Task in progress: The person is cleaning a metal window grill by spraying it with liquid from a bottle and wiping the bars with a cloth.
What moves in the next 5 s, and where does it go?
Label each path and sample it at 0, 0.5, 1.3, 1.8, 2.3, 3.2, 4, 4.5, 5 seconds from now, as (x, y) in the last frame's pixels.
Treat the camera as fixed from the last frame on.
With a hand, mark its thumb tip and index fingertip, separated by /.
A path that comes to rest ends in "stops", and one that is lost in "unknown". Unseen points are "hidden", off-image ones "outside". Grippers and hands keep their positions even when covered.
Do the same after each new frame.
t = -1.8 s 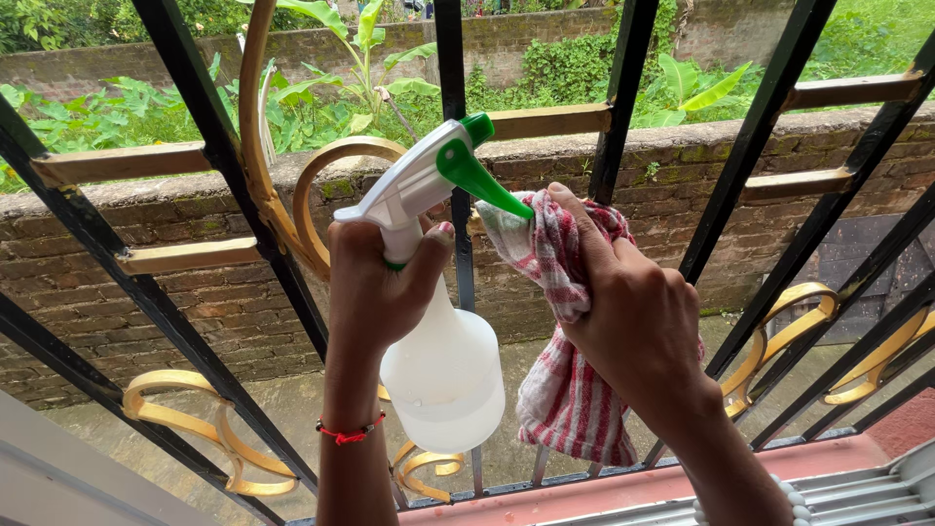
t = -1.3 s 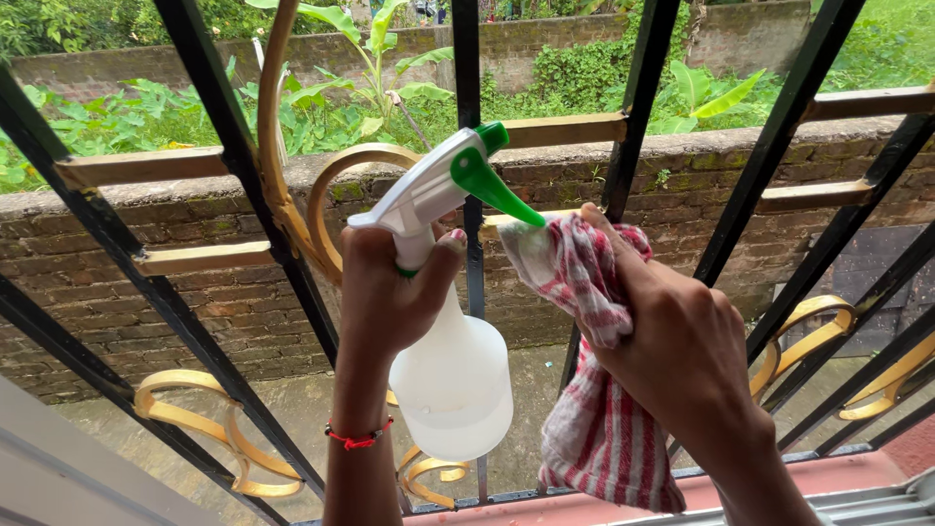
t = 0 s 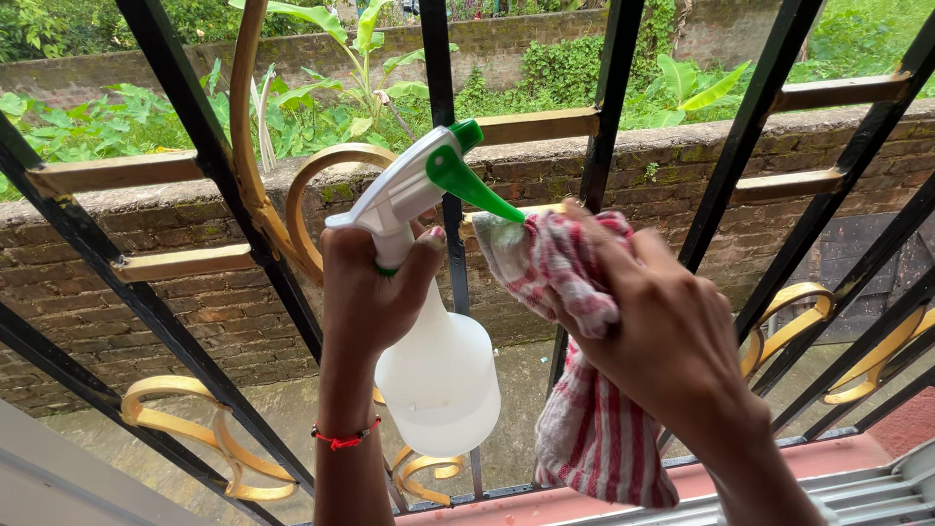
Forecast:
red and white checked cloth: (584, 345) (571, 271) (604, 315) (580, 265) (616, 286) (578, 247) (582, 288) (617, 279) (577, 259)
right hand: (567, 300)/(584, 204) (572, 247)/(576, 156) (604, 260)/(606, 231) (578, 206)/(592, 207) (631, 207)/(676, 194) (561, 199)/(577, 173) (570, 242)/(581, 198) (607, 227)/(631, 189) (559, 206)/(578, 170)

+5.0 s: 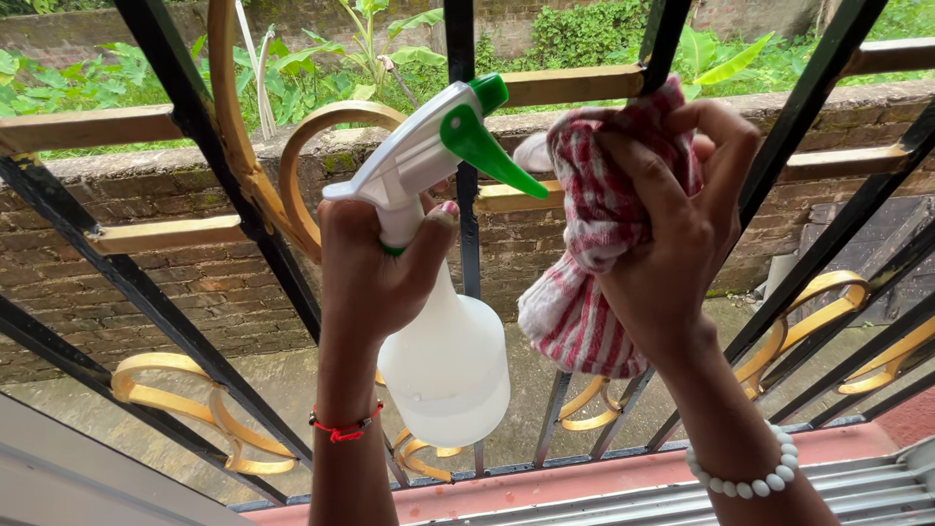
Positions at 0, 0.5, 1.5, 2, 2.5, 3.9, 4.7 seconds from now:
red and white checked cloth: (599, 234) (595, 291) (603, 273) (582, 286) (586, 228) (600, 295) (570, 283)
right hand: (581, 175)/(606, 133) (592, 260)/(611, 201) (591, 238)/(631, 179) (569, 243)/(606, 195) (586, 170)/(624, 116) (579, 260)/(616, 221) (549, 270)/(563, 197)

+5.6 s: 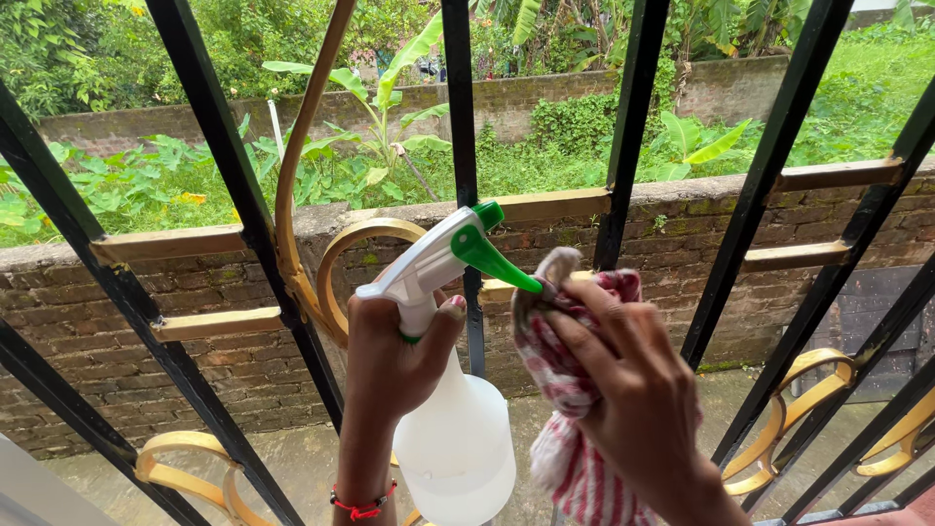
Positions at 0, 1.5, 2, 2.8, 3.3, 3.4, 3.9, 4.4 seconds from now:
red and white checked cloth: (577, 387) (591, 357) (621, 368) (609, 346) (600, 404) (608, 397) (597, 392) (608, 341)
right hand: (543, 374)/(558, 319) (574, 334)/(586, 265) (618, 317)/(667, 278) (603, 274)/(635, 226) (591, 354)/(586, 304) (606, 331)/(601, 282) (600, 344)/(604, 287) (607, 274)/(617, 226)

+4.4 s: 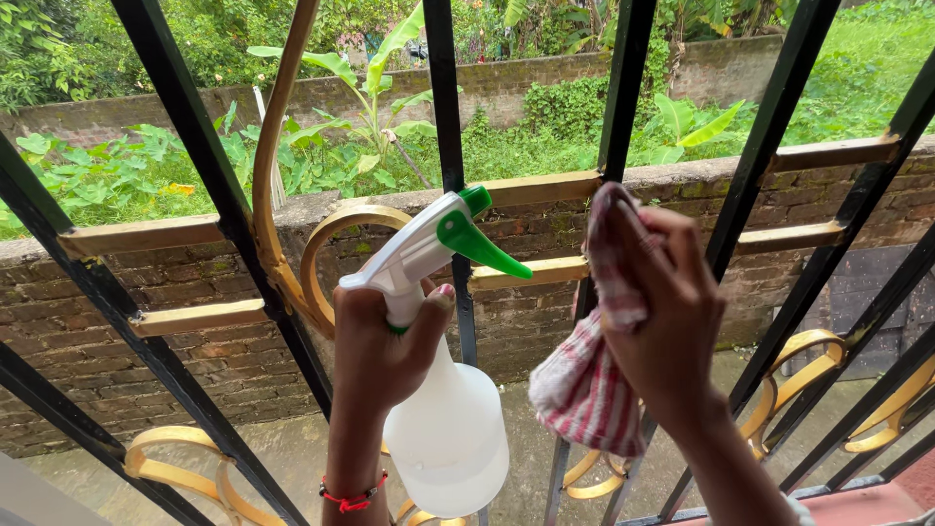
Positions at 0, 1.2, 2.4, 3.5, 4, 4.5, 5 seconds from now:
red and white checked cloth: (602, 329) (585, 392) (586, 385) (589, 387) (590, 382) (589, 398) (589, 407)
left hand: (444, 291)/(438, 307) (448, 301)/(442, 305) (447, 298)/(442, 304) (448, 300)/(443, 304) (450, 296)/(443, 303) (447, 303)/(445, 289) (452, 297)/(444, 308)
right hand: (601, 261)/(610, 211) (577, 372)/(588, 286) (582, 354)/(592, 281) (584, 352)/(596, 282) (585, 344)/(594, 272) (583, 366)/(595, 298) (583, 379)/(596, 311)

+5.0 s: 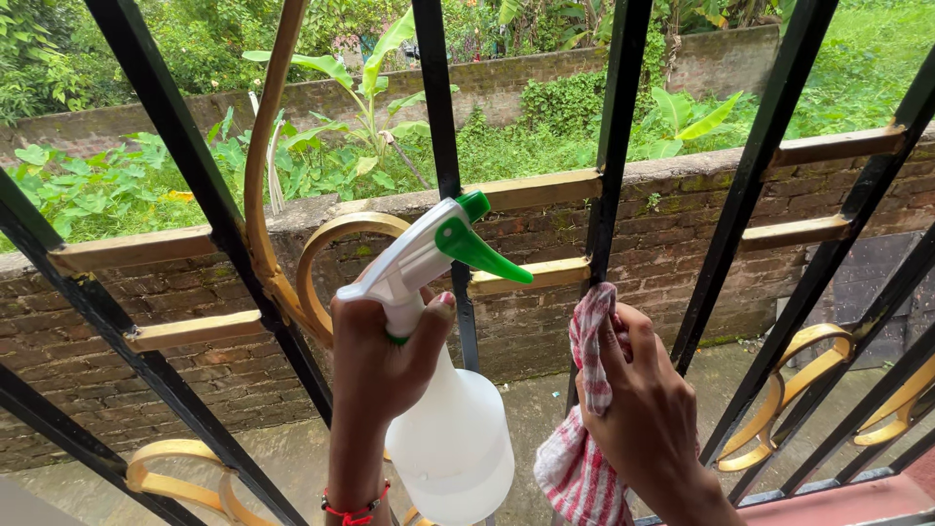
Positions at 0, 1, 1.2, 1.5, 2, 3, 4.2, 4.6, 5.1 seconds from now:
red and white checked cloth: (587, 406) (581, 402) (591, 357) (586, 395) (590, 372) (587, 349) (575, 326) (574, 411) (608, 298)
right hand: (581, 378)/(591, 309) (573, 382)/(589, 308) (580, 318)/(599, 251) (579, 363)/(596, 292) (575, 339)/(597, 269) (579, 311)/(606, 263) (544, 284)/(575, 227) (574, 382)/(579, 340) (601, 232)/(642, 181)

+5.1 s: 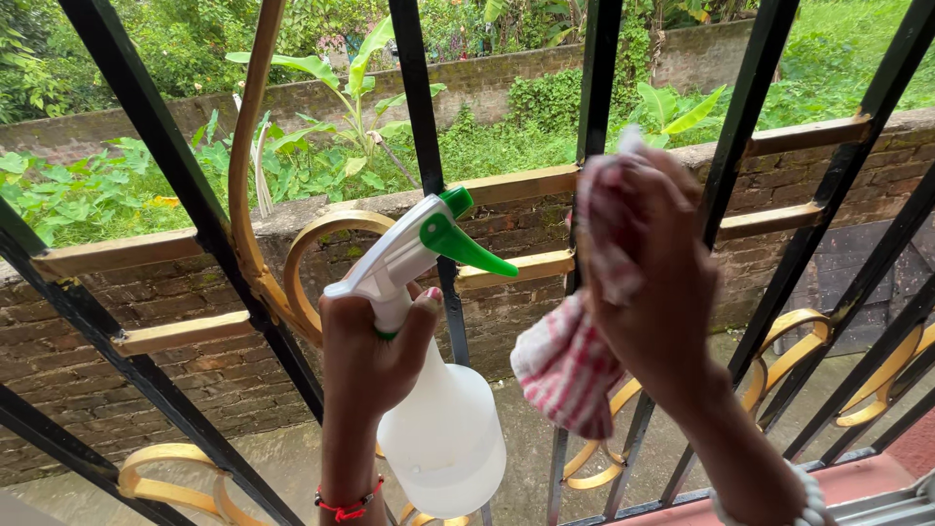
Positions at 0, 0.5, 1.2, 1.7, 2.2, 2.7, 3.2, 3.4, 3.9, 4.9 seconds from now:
red and white checked cloth: (592, 292) (561, 375) (567, 391) (562, 390) (606, 396) (560, 314) (555, 373) (578, 408) (583, 306) (562, 348)
right hand: (584, 228)/(622, 177) (536, 341)/(556, 280) (570, 352)/(555, 299) (552, 321)/(546, 283) (614, 324)/(611, 291) (548, 270)/(591, 228) (560, 385)/(542, 345) (590, 430)/(574, 374) (604, 290)/(625, 219) (558, 367)/(566, 316)

